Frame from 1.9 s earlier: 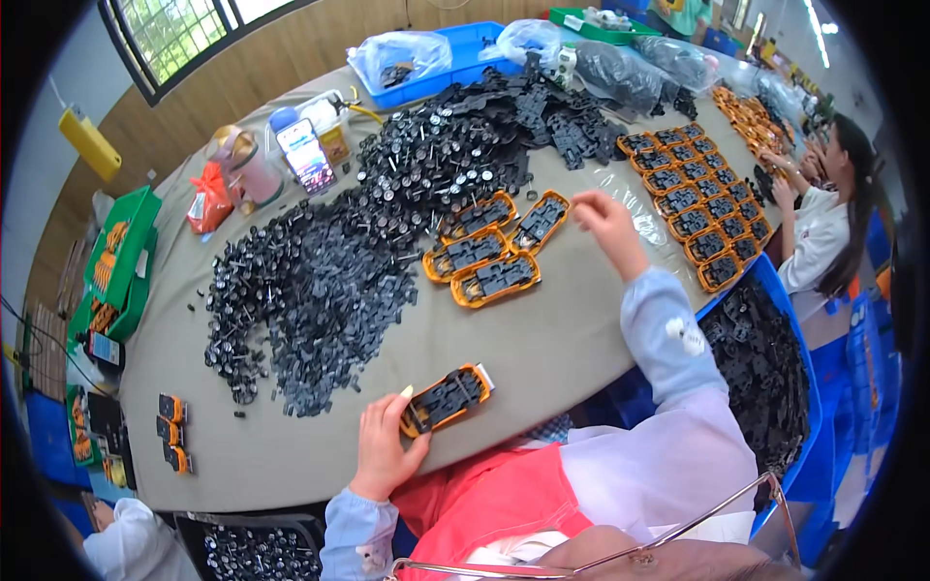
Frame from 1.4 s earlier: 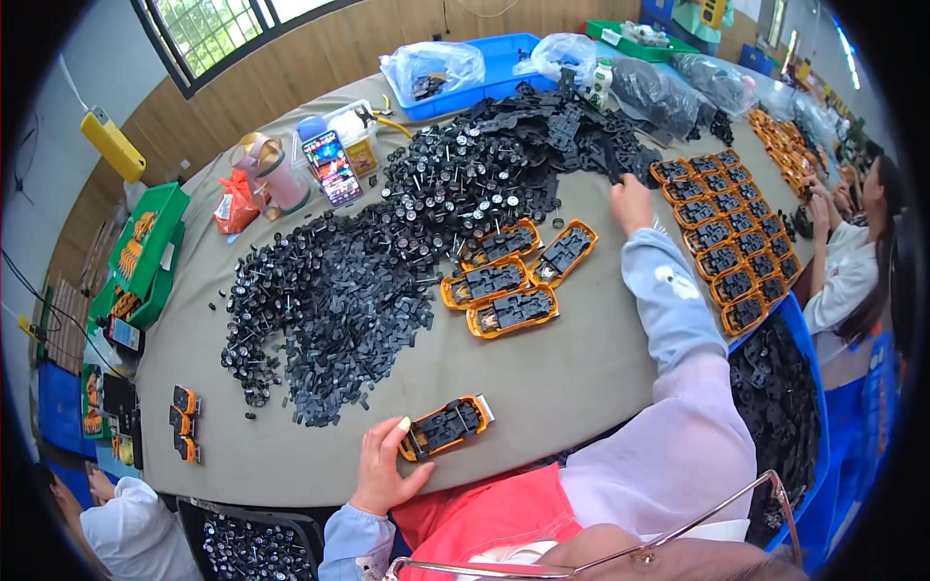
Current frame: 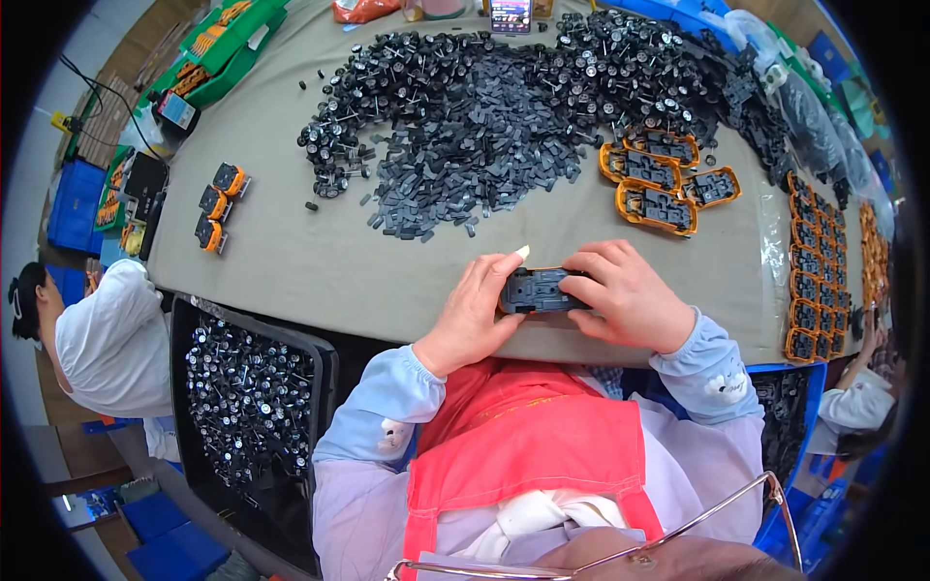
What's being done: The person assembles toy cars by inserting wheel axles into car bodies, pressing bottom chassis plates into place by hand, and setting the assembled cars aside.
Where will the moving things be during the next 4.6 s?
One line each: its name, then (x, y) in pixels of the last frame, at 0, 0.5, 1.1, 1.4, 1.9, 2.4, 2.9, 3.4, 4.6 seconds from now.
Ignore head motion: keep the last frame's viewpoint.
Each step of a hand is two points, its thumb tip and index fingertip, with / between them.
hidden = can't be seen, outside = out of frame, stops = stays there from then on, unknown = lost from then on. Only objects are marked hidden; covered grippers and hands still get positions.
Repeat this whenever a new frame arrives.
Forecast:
orange toy car body: (552, 290) (556, 289) (549, 290) (547, 291) (553, 296) (556, 303) (565, 263) (340, 262) (198, 228)
black chassis plate: (552, 290) (557, 290) (551, 291) (549, 292) (553, 302) (556, 312) (565, 260) (330, 259) (195, 225)
left hand: (518, 314)/(527, 251) (533, 317)/(536, 265) (542, 321)/(547, 294) (539, 320)/(543, 300) (543, 301)/(536, 276) (549, 313)/(552, 288) (543, 258)/(544, 238) (322, 259)/(334, 243) (226, 194)/(203, 197)
right hand: (585, 312)/(576, 287) (585, 318)/(581, 259) (582, 307)/(578, 267) (571, 309)/(571, 271) (571, 308)/(575, 279) (570, 319)/(573, 285) (587, 273)/(592, 251) (552, 293)/(545, 284) (556, 294)/(551, 293)

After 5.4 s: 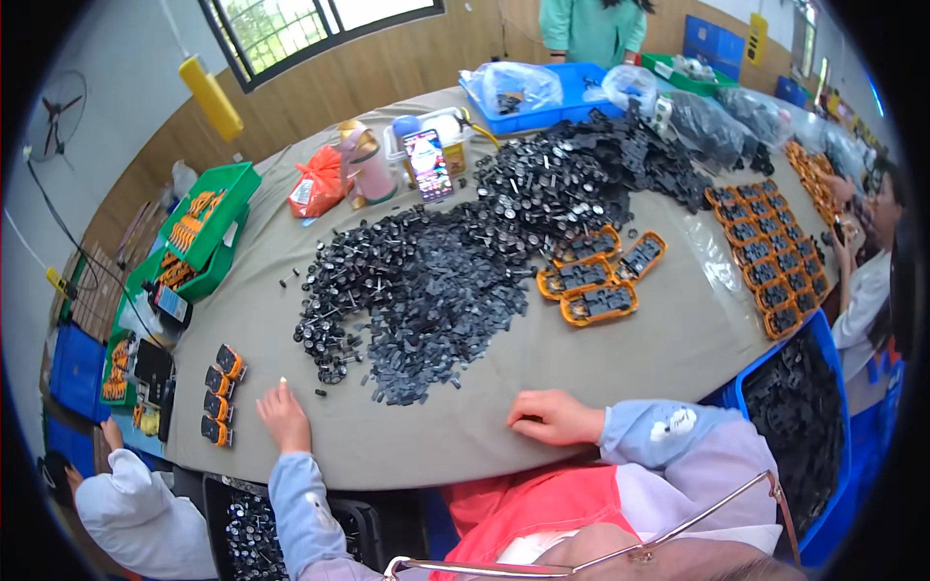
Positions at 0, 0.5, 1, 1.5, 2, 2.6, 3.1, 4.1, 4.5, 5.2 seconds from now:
left hand: (293, 398)/(283, 383) (289, 413)/(275, 407) (278, 408)/(263, 401) (284, 407)/(272, 404) (286, 414)/(273, 409) (285, 413)/(273, 408) (283, 417)/(270, 411) (284, 407)/(271, 403) (285, 409)/(273, 405) (282, 420)/(269, 412)
right hand: (520, 426)/(515, 422) (710, 509)/(683, 492) (631, 534)/(611, 510) (625, 509)/(599, 489) (609, 499)/(608, 459) (596, 493)/(595, 467) (610, 496)/(606, 459) (547, 507)/(542, 495) (554, 484)/(550, 478) (563, 442)/(560, 443)

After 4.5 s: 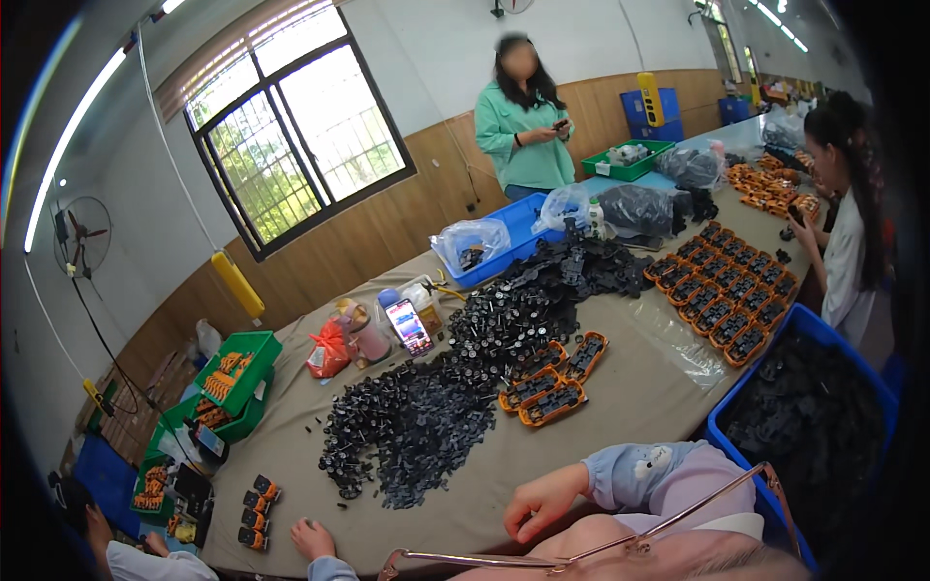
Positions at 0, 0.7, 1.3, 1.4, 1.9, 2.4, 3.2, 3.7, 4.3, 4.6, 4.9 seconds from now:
orange toy car body: (583, 357) (583, 357) (583, 357) (583, 357) (638, 363) (547, 450) stops
right hand: (526, 543)/(527, 541) (540, 514)/(542, 518) (578, 418)/(569, 412) (593, 379)/(575, 364) (646, 378)/(635, 360) (579, 444)/(568, 424) (572, 333)/(568, 328) (582, 354)/(575, 347) (635, 296)/(640, 277) (560, 303)/(556, 283) (497, 326)/(489, 303)

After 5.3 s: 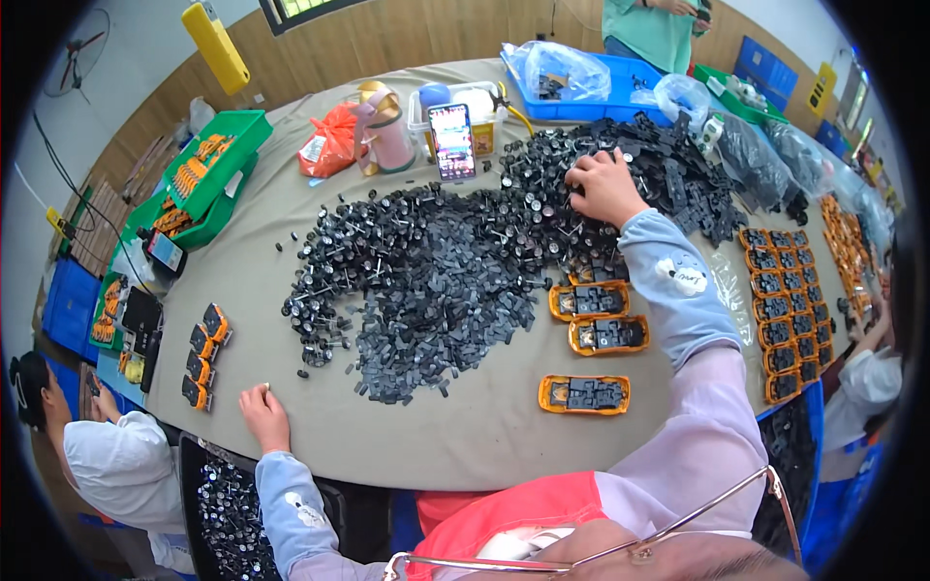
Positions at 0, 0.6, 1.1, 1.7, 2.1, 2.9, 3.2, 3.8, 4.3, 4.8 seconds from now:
orange toy car body: (584, 395) (584, 395) (559, 393) (560, 410) (536, 422) (525, 426) (525, 427) (516, 433) (503, 426) (500, 425)
left hand: (270, 395)/(269, 391) (266, 390)/(263, 383) (434, 400)/(433, 396) (448, 390)/(439, 389) (450, 388)/(450, 386) (481, 446)/(495, 434) (482, 450)/(495, 440) (479, 464)/(485, 458) (468, 452)/(478, 448) (461, 454)/(473, 446)
right hand: (579, 196)/(576, 182) (601, 384)/(589, 360) (573, 414)/(555, 399) (578, 426)/(556, 414) (560, 436)/(533, 427) (555, 434)/(516, 417) (548, 435)/(511, 415) (540, 440)/(505, 421) (530, 437)/(498, 415) (523, 434)/(492, 422)

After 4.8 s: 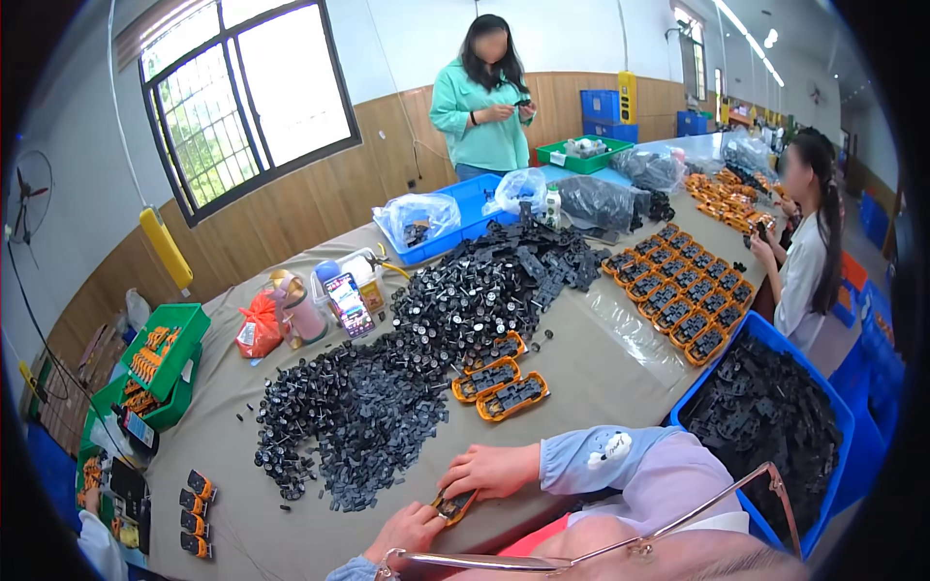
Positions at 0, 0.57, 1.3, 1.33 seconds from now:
orange toy car body: (459, 500) (457, 489) (455, 481) (454, 482)
left hand: (438, 534)/(445, 524) (433, 531)/(437, 515) (451, 510)/(430, 487) (451, 510)/(429, 484)
right hand: (482, 499)/(449, 498) (496, 480)/(473, 465) (596, 338)/(591, 327) (591, 332)/(587, 321)

